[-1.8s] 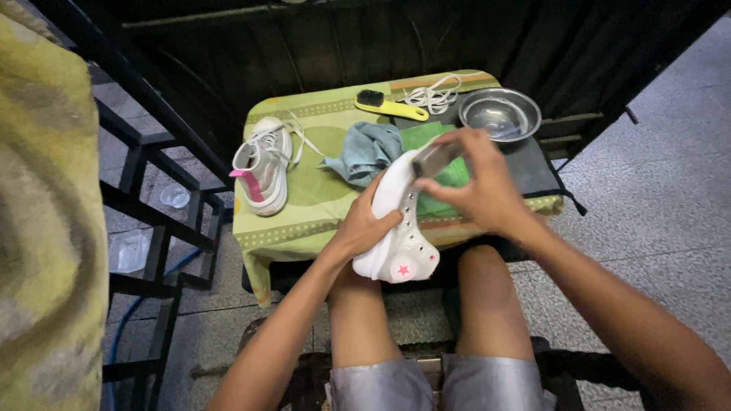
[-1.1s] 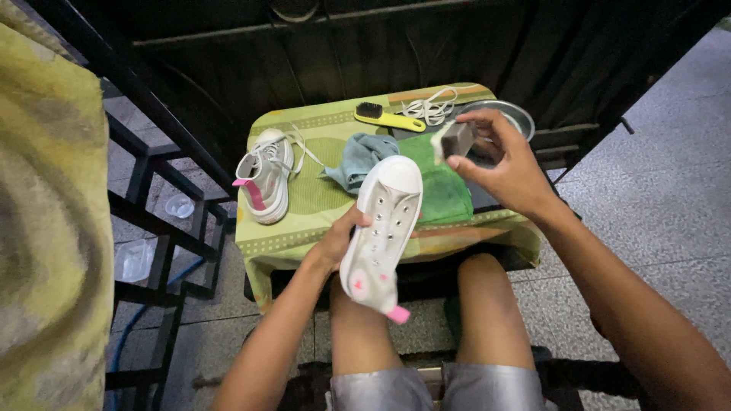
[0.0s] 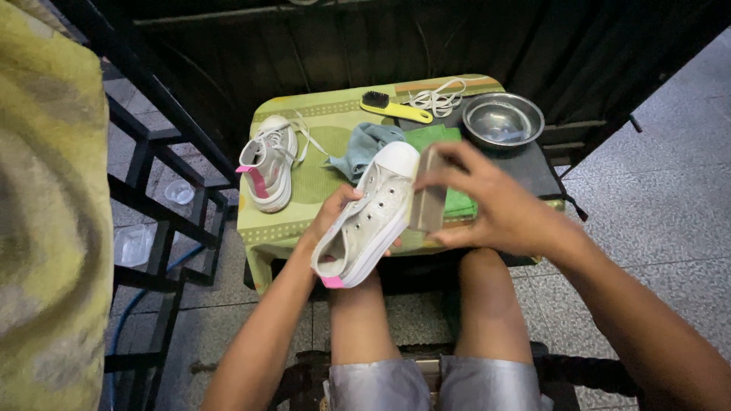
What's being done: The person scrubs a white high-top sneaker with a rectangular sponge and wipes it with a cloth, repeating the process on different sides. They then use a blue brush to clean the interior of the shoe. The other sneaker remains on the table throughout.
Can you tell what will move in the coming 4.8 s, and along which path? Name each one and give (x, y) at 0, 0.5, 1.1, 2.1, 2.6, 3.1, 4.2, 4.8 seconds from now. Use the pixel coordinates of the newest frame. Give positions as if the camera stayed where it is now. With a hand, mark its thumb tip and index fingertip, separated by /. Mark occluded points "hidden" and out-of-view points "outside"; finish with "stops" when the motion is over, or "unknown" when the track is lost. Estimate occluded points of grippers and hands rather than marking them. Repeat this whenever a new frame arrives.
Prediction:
unlaced white high-top sneaker: (368, 217) (371, 224) (367, 218) (366, 223) (404, 221) (410, 210) (419, 214) (403, 197)
rectangular block brush with pale bristles: (428, 191) (443, 167) (434, 187) (462, 133) (457, 153) (456, 155) (458, 179) (433, 191)
left hand: (357, 195)/(400, 207) (367, 204)/(413, 215) (361, 200)/(402, 210) (358, 204)/(413, 214) (411, 230)/(397, 182) (422, 226)/(399, 183) (427, 244)/(411, 198) (421, 224)/(396, 182)
right hand: (433, 242)/(416, 186) (443, 220)/(434, 168) (443, 237)/(421, 192) (449, 180)/(460, 124) (463, 151)/(454, 134) (443, 192)/(445, 138) (462, 213)/(439, 156) (428, 227)/(432, 173)

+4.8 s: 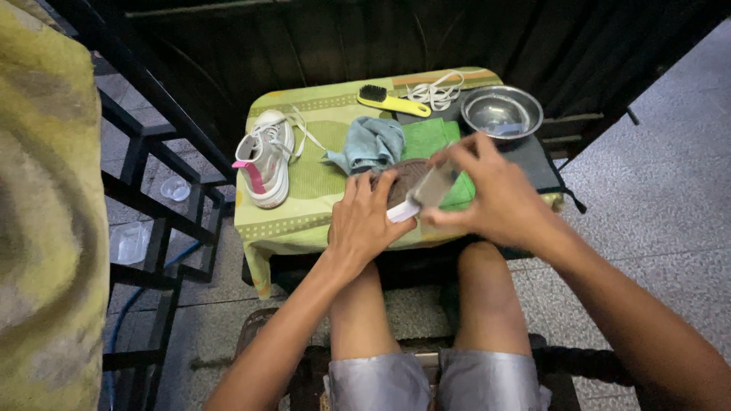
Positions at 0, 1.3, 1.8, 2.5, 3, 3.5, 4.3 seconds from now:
unlaced white high-top sneaker: (402, 192) (354, 183) (353, 196) (401, 231) (379, 249) (394, 233) (398, 196)
rectangular block brush with pale bristles: (433, 185) (456, 158) (463, 164) stops
blue cloth: (368, 144) (368, 144) (380, 123) (400, 129) (315, 192) (353, 168) (420, 170)
left hand: (420, 219)/(395, 176) (348, 164)/(361, 152) (339, 175)/(375, 165) (409, 193)/(403, 169) (393, 201)/(368, 187) (405, 208)/(372, 181) (410, 216)/(384, 169)
right hand: (428, 222)/(431, 167) (489, 158)/(487, 144) (387, 138)/(389, 117) (428, 112)/(419, 114) (358, 236)/(352, 188) (382, 154)/(393, 142) (411, 125)/(428, 142)

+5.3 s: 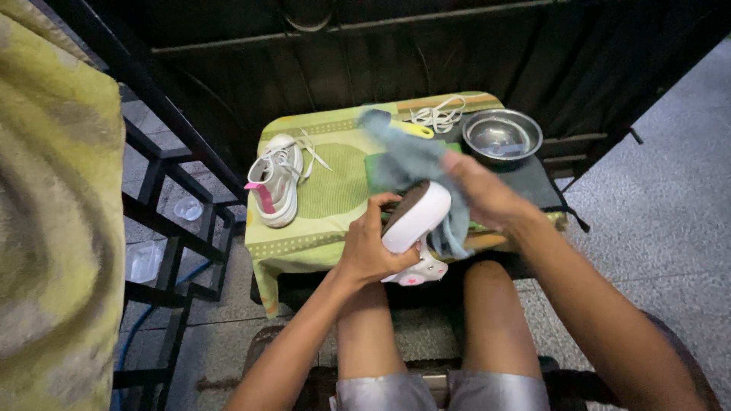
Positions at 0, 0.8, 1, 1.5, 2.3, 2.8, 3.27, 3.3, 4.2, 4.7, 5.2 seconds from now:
unlaced white high-top sneaker: (416, 226) (389, 210) (402, 207) (414, 229) (418, 228) (380, 217) (373, 207) (374, 207) (389, 219) (388, 220) (395, 223)
rectangular block brush with pale bristles: (459, 186) (459, 186) (459, 186) (459, 186) (459, 186) (459, 186) (450, 183) (452, 183) (504, 102) (490, 123) (531, 47)
blue cloth: (416, 163) (444, 185) (469, 156) (436, 199) (454, 192) (393, 130) (359, 167) stops
left hand: (417, 250)/(394, 200) (396, 224)/(369, 181) (411, 233)/(383, 184) (423, 253)/(405, 202) (428, 252)/(405, 204) (362, 188)/(394, 178) (356, 172)/(375, 171) (358, 172)/(374, 171) (372, 191)/(387, 189) (373, 192)/(391, 189) (376, 199)/(400, 195)
right hand: (437, 151)/(416, 162) (450, 171)/(459, 168) (491, 137)/(494, 112) (425, 189)/(434, 195) (444, 175)/(453, 158) (401, 165)/(403, 134) (456, 193)/(457, 164) (459, 197)/(461, 165) (503, 116)/(517, 76) (496, 127)/(497, 112) (542, 68)/(555, 34)

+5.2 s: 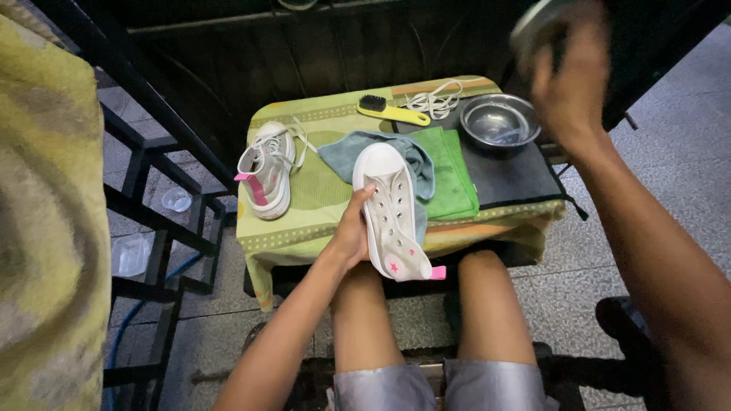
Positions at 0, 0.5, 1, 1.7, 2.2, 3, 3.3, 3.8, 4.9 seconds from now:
unlaced white high-top sneaker: (391, 212) (401, 221) (405, 228) (411, 227) (403, 226) (409, 224) stops
rectangular block brush with pale bristles: (541, 25) (399, 165) (394, 178) (399, 165) (400, 180) (418, 157) (420, 164) (433, 155) (417, 156)
left hand: (371, 188)/(396, 184) (347, 173)/(390, 166) (364, 174)/(388, 172) (376, 176)/(394, 176) (366, 168)/(392, 173) (377, 175)/(397, 178) (378, 179)/(398, 181) (383, 178)/(397, 179) (376, 170)/(404, 176)
right hand: (545, 50)/(562, 13) (418, 187)/(399, 157) (393, 209)/(399, 153) (398, 190)/(407, 143) (391, 200)/(410, 158) (400, 184)/(424, 139) (412, 182)/(434, 143) (418, 176)/(447, 138) (403, 177)/(431, 140)

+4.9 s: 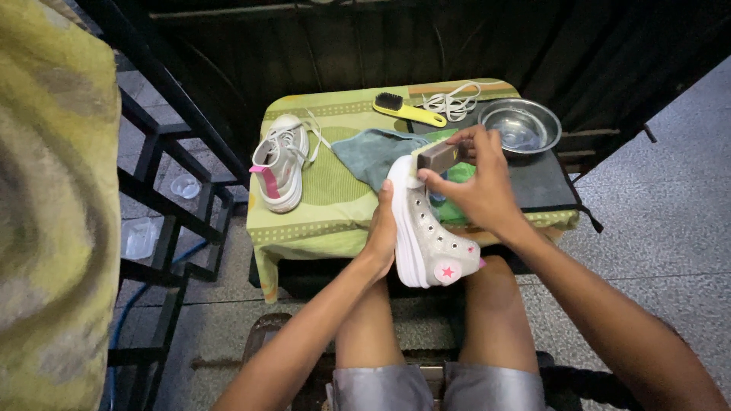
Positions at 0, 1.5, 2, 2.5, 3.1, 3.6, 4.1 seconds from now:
rectangular block brush with pale bristles: (437, 159) (419, 182) (426, 172) (439, 169) (424, 180) (439, 172) (444, 165)
left hand: (394, 170)/(420, 178) (378, 167)/(419, 187) (389, 169)/(416, 182) (388, 169)/(417, 182) stops
right hand: (420, 179)/(451, 143) (404, 218)/(433, 170) (415, 193)/(445, 157) (427, 188)/(456, 156) (412, 196)/(440, 165) (419, 188)/(452, 161) (426, 178)/(459, 154)

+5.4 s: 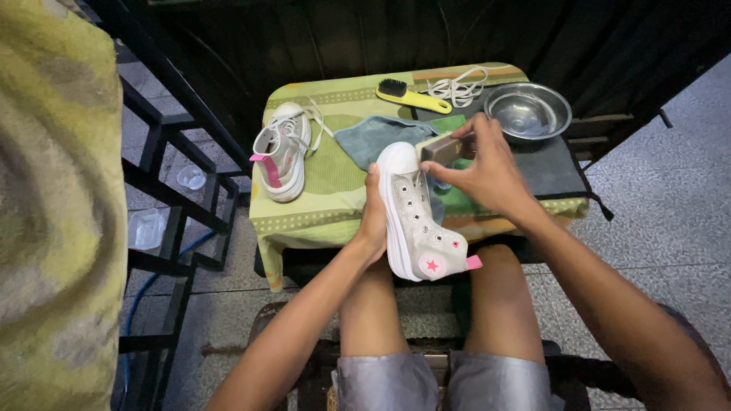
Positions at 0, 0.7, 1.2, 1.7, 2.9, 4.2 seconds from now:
unlaced white high-top sneaker: (412, 217) (419, 218) (424, 223) (425, 222) (394, 214) (417, 242)
rectangular block brush with pale bristles: (441, 150) (428, 159) (427, 165) (428, 161) (513, 164) (513, 164)
blue cloth: (377, 137) (377, 137) (377, 137) (377, 137) (422, 130) (439, 166)
left hand: (375, 159)/(415, 163) (386, 159)/(422, 171) (396, 163)/(420, 182) (396, 162)/(420, 178) (351, 163)/(411, 170) (396, 165)/(439, 167)
right hand: (427, 170)/(458, 138) (414, 178)/(445, 144) (410, 192)/(443, 148) (413, 186)/(448, 145) (432, 115)/(440, 97) (435, 139)/(445, 132)

